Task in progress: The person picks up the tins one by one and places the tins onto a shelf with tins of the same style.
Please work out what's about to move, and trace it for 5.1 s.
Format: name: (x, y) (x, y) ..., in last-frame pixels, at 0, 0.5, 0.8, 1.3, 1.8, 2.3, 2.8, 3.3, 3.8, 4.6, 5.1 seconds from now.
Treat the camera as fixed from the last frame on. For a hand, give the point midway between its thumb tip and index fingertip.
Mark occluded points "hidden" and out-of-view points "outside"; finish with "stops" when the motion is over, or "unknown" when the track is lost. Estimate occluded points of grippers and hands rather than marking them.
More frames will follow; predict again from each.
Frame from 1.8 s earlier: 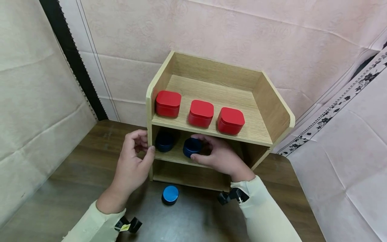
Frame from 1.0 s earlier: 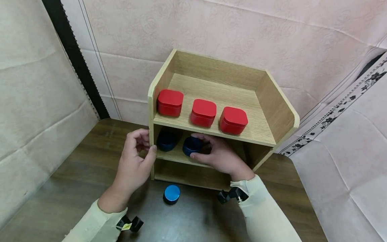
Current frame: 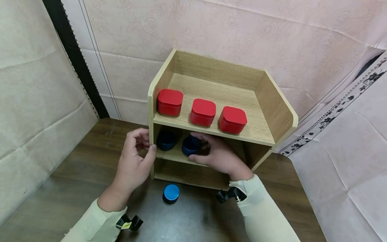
right hand: (190, 145) (194, 145) (197, 146) (198, 156) (191, 175) (181, 187) (177, 188) (175, 187) (174, 186) (170, 191) (169, 193)

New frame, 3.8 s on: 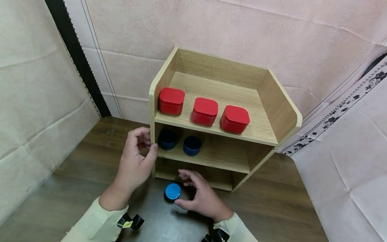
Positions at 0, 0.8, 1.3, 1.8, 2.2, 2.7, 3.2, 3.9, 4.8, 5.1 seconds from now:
round blue tin: (172, 193) (172, 193) (172, 193) (173, 193) (174, 194) (174, 195) (176, 192) (178, 192) (192, 180) (197, 175)
right hand: (175, 185) (172, 190) (170, 192) (171, 193) (171, 194) (171, 195) (173, 192) (175, 193) (190, 181) (194, 176)

